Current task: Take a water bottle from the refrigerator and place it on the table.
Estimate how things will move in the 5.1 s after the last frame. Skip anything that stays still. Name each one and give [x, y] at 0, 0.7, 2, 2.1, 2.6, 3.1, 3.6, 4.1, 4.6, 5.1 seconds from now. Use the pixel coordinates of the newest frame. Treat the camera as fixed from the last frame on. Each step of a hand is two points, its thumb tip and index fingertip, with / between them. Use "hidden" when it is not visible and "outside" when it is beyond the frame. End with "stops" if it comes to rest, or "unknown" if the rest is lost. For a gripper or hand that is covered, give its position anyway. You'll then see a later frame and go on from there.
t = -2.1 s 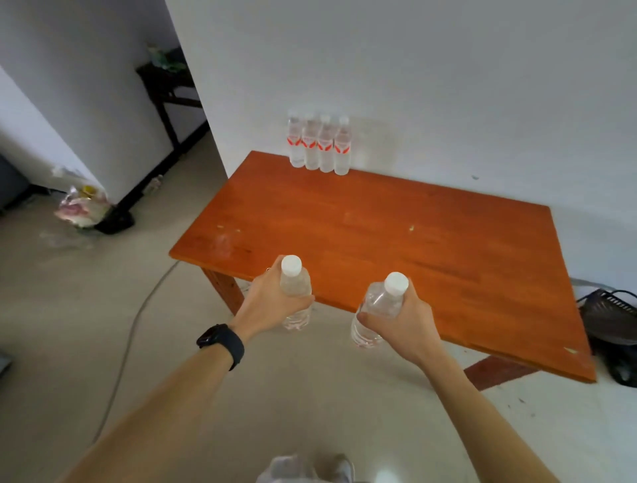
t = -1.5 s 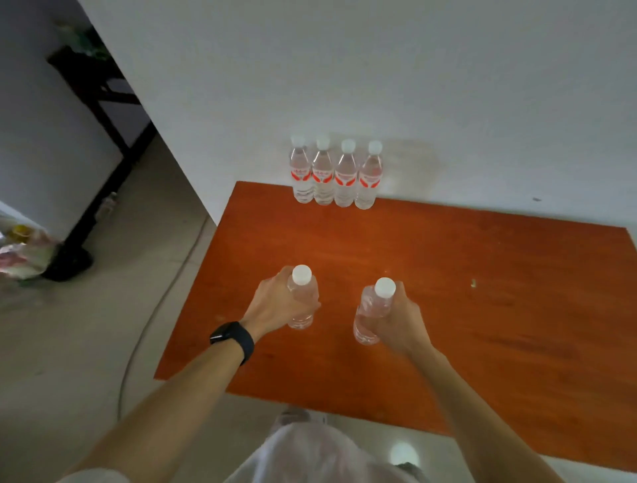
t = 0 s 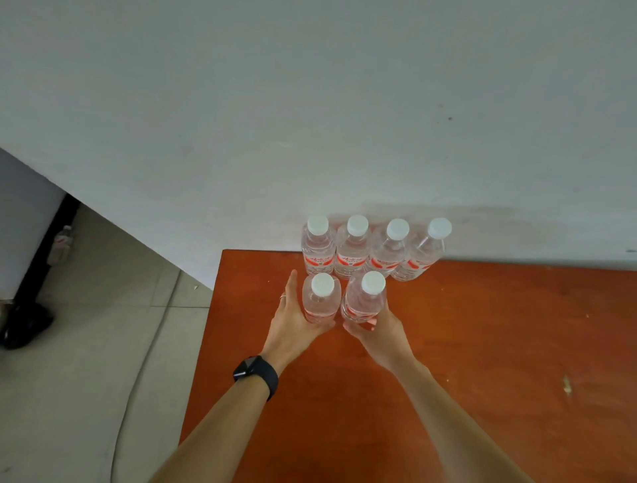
clear water bottle with red label: [320, 299] [318, 278] [385, 389] stops
clear water bottle with red label: [364, 299] [356, 280] [394, 343] stops
left hand: [341, 320]/[296, 269] [329, 306]/[320, 283] outside unknown
right hand: [341, 322]/[366, 285] [337, 303]/[358, 269] outside unknown

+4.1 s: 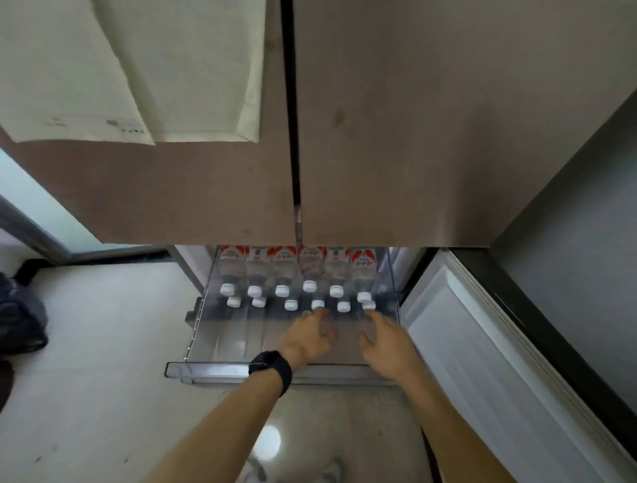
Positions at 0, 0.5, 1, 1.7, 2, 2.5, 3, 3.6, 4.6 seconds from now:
clear water bottle with red label: [337, 269] [337, 270] [333, 282] [308, 328] [311, 325] [311, 317] [305, 323] outside hidden
clear water bottle with red label: [363, 272] [364, 271] [375, 285] [350, 334] [346, 328] [347, 322] [349, 322] outside hidden
left hand: [335, 331]/[328, 312] [344, 279]/[342, 281] [335, 289]/[319, 292] [319, 304]/[302, 296] [323, 318]/[307, 303] [331, 339]/[318, 302] [319, 339]/[308, 308] outside unknown
right hand: [358, 335]/[362, 317] [360, 279]/[357, 282] [382, 299]/[397, 306] [351, 316]/[362, 312] [342, 321]/[349, 309] [320, 340]/[341, 298] [331, 335]/[340, 316] outside unknown

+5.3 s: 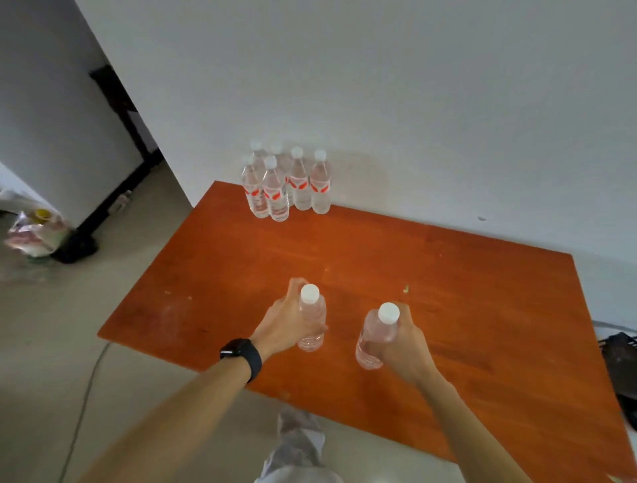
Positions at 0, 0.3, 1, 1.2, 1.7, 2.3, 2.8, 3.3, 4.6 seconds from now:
clear water bottle with red label: [312, 318] [304, 248] [298, 203] [299, 201] [298, 200] [295, 194] stops
clear water bottle with red label: [377, 336] [343, 260] [318, 195] stops
left hand: [330, 323]/[311, 287] [312, 246]/[304, 219] [296, 197]/[288, 169] [286, 194]/[292, 159] [289, 193]/[292, 157] [304, 200]/[311, 179] [578, 446]/[606, 426] unknown
right hand: [363, 343]/[384, 311] [331, 263]/[347, 245] [304, 196]/[327, 181] [301, 209]/[327, 191] [300, 202]/[325, 192] [338, 219]/[349, 207] outside unknown

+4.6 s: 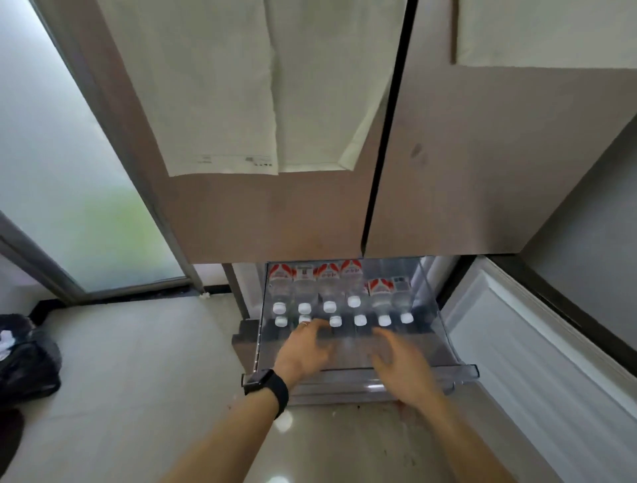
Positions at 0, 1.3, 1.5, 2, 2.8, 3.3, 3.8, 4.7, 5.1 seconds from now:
clear water bottle with red label: [328, 284] [336, 309] [343, 334] [343, 332] [341, 326] [91, 441] hidden hidden hidden
clear water bottle with red label: [352, 281] [392, 304] [393, 322] [375, 332] [378, 326] [184, 406] hidden hidden hidden
left hand: [333, 346]/[328, 325] [327, 296]/[310, 310] [347, 309]/[327, 310] [354, 331]/[348, 312] [355, 342]/[346, 310] [137, 459]/[84, 411] unknown
right hand: [370, 352]/[372, 330] [411, 302]/[419, 320] [406, 308]/[419, 311] [371, 326]/[377, 314] [363, 342]/[369, 317] [164, 456]/[167, 383] unknown

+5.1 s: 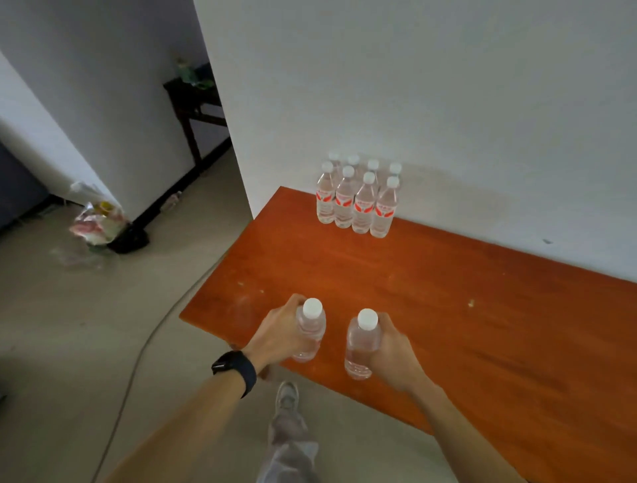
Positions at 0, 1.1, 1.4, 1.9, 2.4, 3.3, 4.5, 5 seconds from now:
clear water bottle with red label: [310, 329] [319, 200] [317, 213] [321, 209] stops
clear water bottle with red label: [362, 344] [337, 200] [340, 215] stops
left hand: [320, 342]/[311, 303] [324, 211]/[321, 189] [323, 223]/[316, 201] [328, 216]/[324, 209] [317, 235]/[313, 232] outside unknown
right hand: [348, 354]/[365, 321] [329, 209]/[346, 195] [324, 228]/[345, 218] [329, 223]/[346, 214] [341, 232]/[352, 226] outside unknown

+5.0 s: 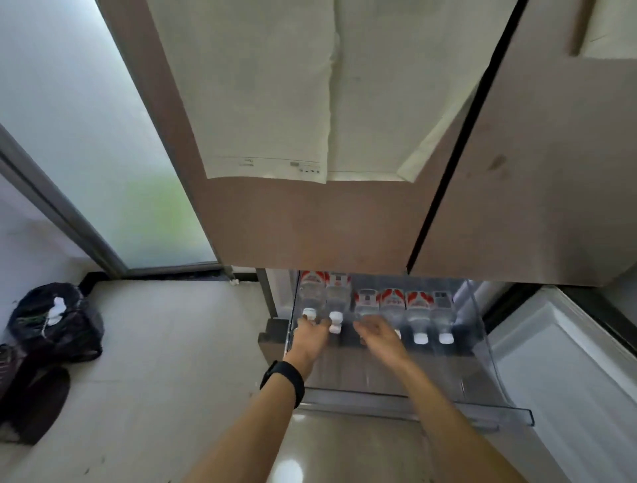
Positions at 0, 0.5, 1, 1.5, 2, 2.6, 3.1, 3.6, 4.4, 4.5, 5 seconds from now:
clear water bottle with red label: [312, 292] [312, 295] [322, 306] [279, 364] outside hidden hidden hidden hidden hidden hidden
clear water bottle with red label: [338, 295] [342, 301] [380, 313] [359, 366] outside hidden hidden hidden hidden hidden hidden
left hand: [335, 318]/[321, 320] [319, 285]/[314, 311] [314, 300]/[297, 313] [269, 330]/[256, 342] outside unknown
right hand: [355, 324]/[356, 321] [336, 292]/[345, 295] [391, 322]/[404, 314] [354, 343]/[372, 344] outside unknown

